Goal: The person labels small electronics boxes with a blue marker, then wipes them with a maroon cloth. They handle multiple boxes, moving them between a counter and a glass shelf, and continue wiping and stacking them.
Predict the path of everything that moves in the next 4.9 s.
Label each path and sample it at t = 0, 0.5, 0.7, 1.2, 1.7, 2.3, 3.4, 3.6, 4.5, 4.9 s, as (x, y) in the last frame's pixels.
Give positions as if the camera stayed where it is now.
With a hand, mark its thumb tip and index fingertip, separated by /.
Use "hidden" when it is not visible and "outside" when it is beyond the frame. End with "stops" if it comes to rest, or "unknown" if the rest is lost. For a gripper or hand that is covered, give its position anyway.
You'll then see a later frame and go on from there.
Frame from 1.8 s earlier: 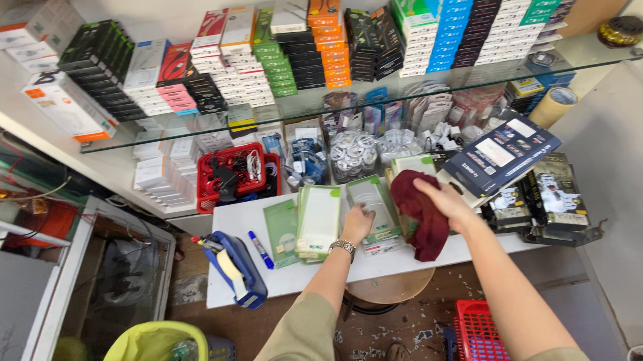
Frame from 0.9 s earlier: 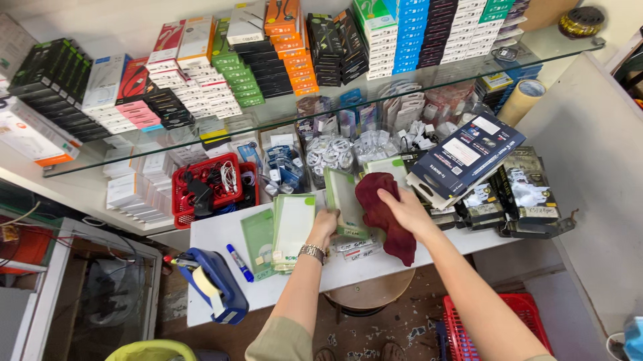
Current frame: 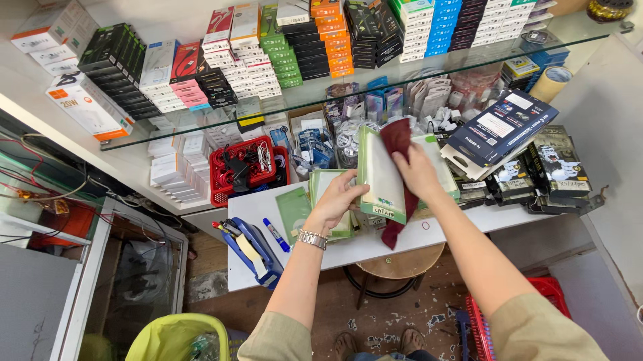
maroon cloth: (400, 165) (422, 193) (427, 185) (437, 191) (416, 196) (363, 160) (416, 203) (435, 190) (447, 192) (394, 184)
green-edged phone case pack: (382, 176) (337, 198) (340, 201) (337, 204) (337, 204) (337, 204) (337, 204) hidden hidden hidden
clear grey phone case pack: hidden (381, 194) (381, 194) (377, 189) (380, 184) (371, 219) (329, 178) (335, 195) (329, 187) (329, 187)
white pack with red CASE lettering: hidden hidden hidden hidden hidden hidden (385, 204) (385, 204) (375, 194) (381, 178)
left hand: (367, 187)/(369, 175) (324, 207)/(318, 194) (328, 215)/(308, 194) (379, 207)/(361, 211) (381, 204)/(378, 197) (361, 221)/(363, 207) (323, 185)/(308, 190) (330, 202)/(304, 194) (384, 208)/(375, 213) (382, 195)/(383, 186)
right hand: (397, 155)/(404, 146) (426, 154)/(422, 156) (430, 150)/(427, 151) (435, 162)/(430, 163) (409, 183)/(412, 172) (374, 180)/(377, 165) (429, 162)/(416, 167) (450, 152)/(436, 156) (448, 162)/(437, 166) (389, 183)/(398, 167)

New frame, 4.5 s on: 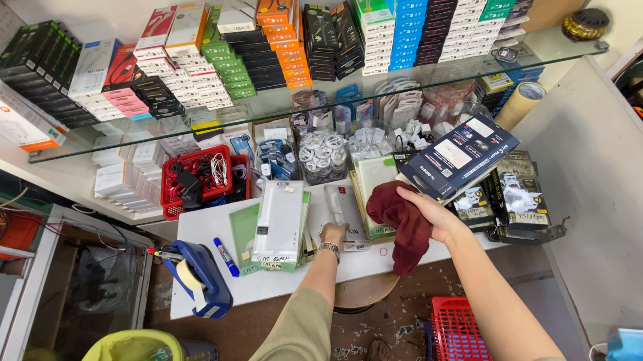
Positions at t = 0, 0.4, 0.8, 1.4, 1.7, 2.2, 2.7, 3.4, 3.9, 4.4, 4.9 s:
maroon cloth: (401, 223) (347, 212) (343, 200) (314, 272) (350, 260) (391, 251) (418, 250) (380, 232) (441, 251) (400, 229) (347, 217)
white pack with red CASE lettering: (337, 213) (331, 207) (308, 237) (306, 202) (275, 204) (281, 221) (275, 230) stops
green-edged cream phone case box: (376, 180) (376, 180) (376, 180) (376, 180) (376, 180) (376, 180) (381, 200) (358, 215) (389, 198) (365, 195) (330, 236)
left hand: (347, 226)/(339, 231) (335, 222)/(339, 211) (299, 248)/(305, 233) (301, 203)/(280, 207) (268, 208)/(251, 212) (299, 217)/(278, 204) (382, 217)/(360, 217) (350, 217)/(344, 212) (373, 207)/(369, 203) (350, 200)/(350, 202) (338, 211)/(332, 198)
right hand: (402, 191)/(392, 193) (340, 212)/(352, 193) (339, 188)/(350, 178) (342, 208)/(306, 219) (352, 211)/(340, 214) (401, 201)/(389, 206) (429, 211)/(413, 219) (381, 197)/(379, 194) (442, 205)/(436, 206) (395, 200)/(393, 196) (336, 215)/(349, 197)

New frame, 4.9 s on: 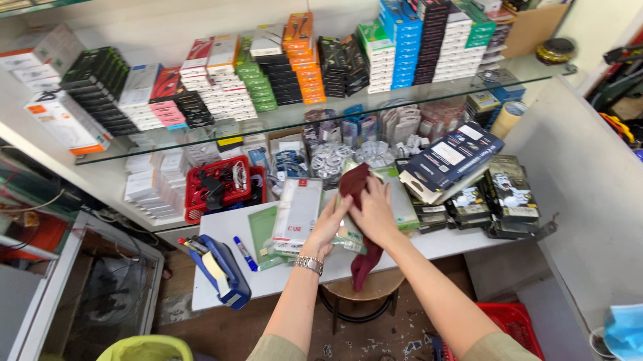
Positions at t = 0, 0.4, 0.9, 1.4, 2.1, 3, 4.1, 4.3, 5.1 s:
maroon cloth: (358, 206) (337, 185) (338, 227) (351, 223) (406, 208) (450, 218) (359, 213) (414, 220) (442, 224)
green-edged cream phone case box: (345, 216) (333, 235) (321, 175) (290, 174) (344, 206) (352, 235) (352, 235) (352, 235) hidden
green-edged grey phone case box: (399, 199) (399, 199) (399, 199) (399, 199) (399, 199) (393, 190) (349, 186) (351, 192) (350, 219)
left hand: (350, 197)/(344, 190) (333, 221)/(334, 205) (316, 175)/(309, 176) (294, 178)/(288, 182) (341, 203)/(328, 198) (379, 204)/(363, 206) (355, 189)/(362, 188) (343, 191)/(347, 187) (346, 224)/(336, 217)
right hand: (349, 203)/(360, 188) (341, 197)/(351, 184) (349, 184)/(328, 183) (371, 183)/(354, 183) (413, 172)/(404, 171) (453, 187)/(443, 182) (374, 237)/(368, 212) (410, 193)/(415, 179) (443, 191)/(440, 192)

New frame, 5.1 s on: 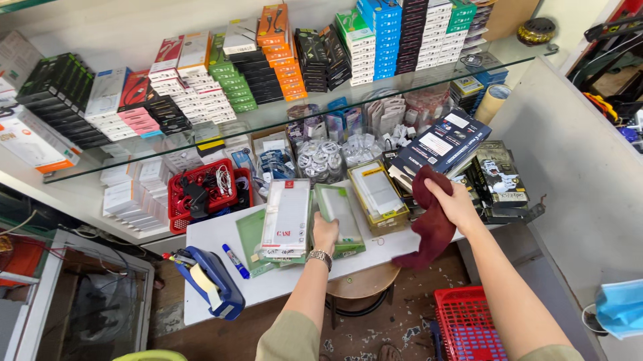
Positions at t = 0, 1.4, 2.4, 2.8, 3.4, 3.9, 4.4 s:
maroon cloth: (431, 216) (383, 196) (407, 205) (356, 185) (405, 213) (425, 228) (427, 225)
green-edged grey phone case box: (339, 218) (337, 243) (337, 243) (337, 243) (337, 243) hidden hidden
yellow-edged phone case box: (376, 193) (350, 192) (362, 192) (369, 218) (345, 195) (340, 213) (335, 215)
left hand: (336, 221)/(325, 215) (348, 193)/(349, 196) (346, 201)/(348, 187) (358, 212)/(357, 190) (326, 198)/(334, 197) (336, 219)/(325, 214) (373, 209)/(355, 213)
right hand: (430, 182)/(427, 183) (375, 198)/(385, 185) (412, 168)/(406, 165) (365, 203)/(363, 185) (408, 174)/(406, 173) (425, 198)/(423, 197) (425, 198)/(421, 197)

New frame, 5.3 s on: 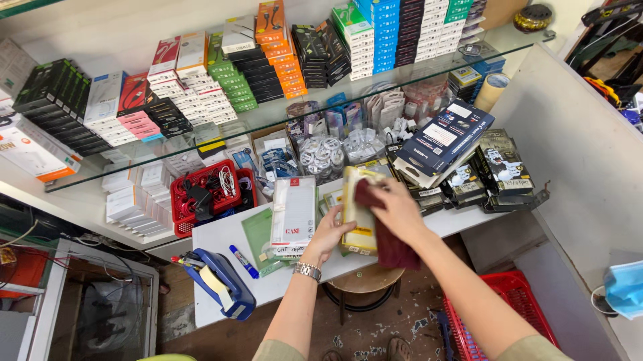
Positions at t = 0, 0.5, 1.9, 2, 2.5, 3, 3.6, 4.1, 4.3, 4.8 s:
maroon cloth: (382, 223) (348, 206) (440, 223) (442, 223) (385, 210) (421, 223) (383, 202) (423, 218) (434, 223) (440, 230)
yellow-edged phone case box: (361, 210) (342, 182) (349, 200) (349, 200) (349, 200) (349, 200) hidden hidden hidden hidden
yellow-edged grey phone case box: hidden (386, 191) (386, 186) (385, 185) (372, 181) (368, 183) (372, 205) (354, 205) (352, 207) (345, 203)
left hand: (357, 224)/(349, 205) (338, 205)/(331, 187) (382, 203)/(366, 204) (381, 200)/(373, 204) (365, 195)/(369, 193) (352, 192)/(358, 187) (363, 213)/(367, 197) (350, 215)/(342, 209) (346, 219)/(322, 200) (387, 201)/(367, 205)
right hand: (376, 209)/(370, 190) (351, 227)/(350, 201) (436, 205)/(442, 197) (436, 206)/(439, 199) (396, 228)/(388, 204) (413, 191)/(417, 175) (381, 207)/(377, 187) (424, 194)/(427, 185) (432, 197)/(435, 187) (433, 208)/(433, 199)

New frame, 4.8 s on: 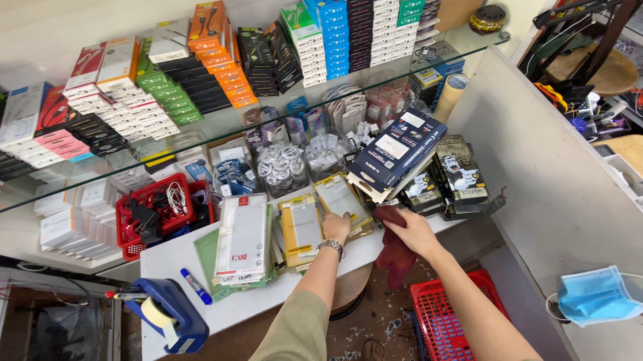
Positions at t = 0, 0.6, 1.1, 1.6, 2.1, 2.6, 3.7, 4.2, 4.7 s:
maroon cloth: (395, 246) (350, 231) (316, 217) (341, 233) (366, 249) (397, 235) (380, 241) (334, 220) (305, 210)
yellow-edged phone case box: (342, 203) (335, 191) (318, 221) (313, 217) (304, 200) (299, 222) (289, 220) stops
yellow-edged cream phone case box: hidden hidden hidden hidden (342, 204) (342, 204) (344, 206) (307, 196) (317, 246)
left hand: (348, 212)/(328, 217) (335, 215)/(333, 205) (307, 233)/(309, 214) (296, 236)/(297, 219) (296, 217)/(292, 207) (323, 233)/(313, 208) (341, 217)/(336, 218) (305, 223)/(301, 217) (303, 247)/(306, 227)
right hand: (388, 223)/(389, 212) (346, 226)/(350, 208) (321, 236)/(314, 213) (342, 184)/(321, 189) (374, 194)/(359, 203) (385, 198)/(381, 207) (360, 224)/(364, 215) (332, 233)/(335, 213) (309, 218)/(312, 198)

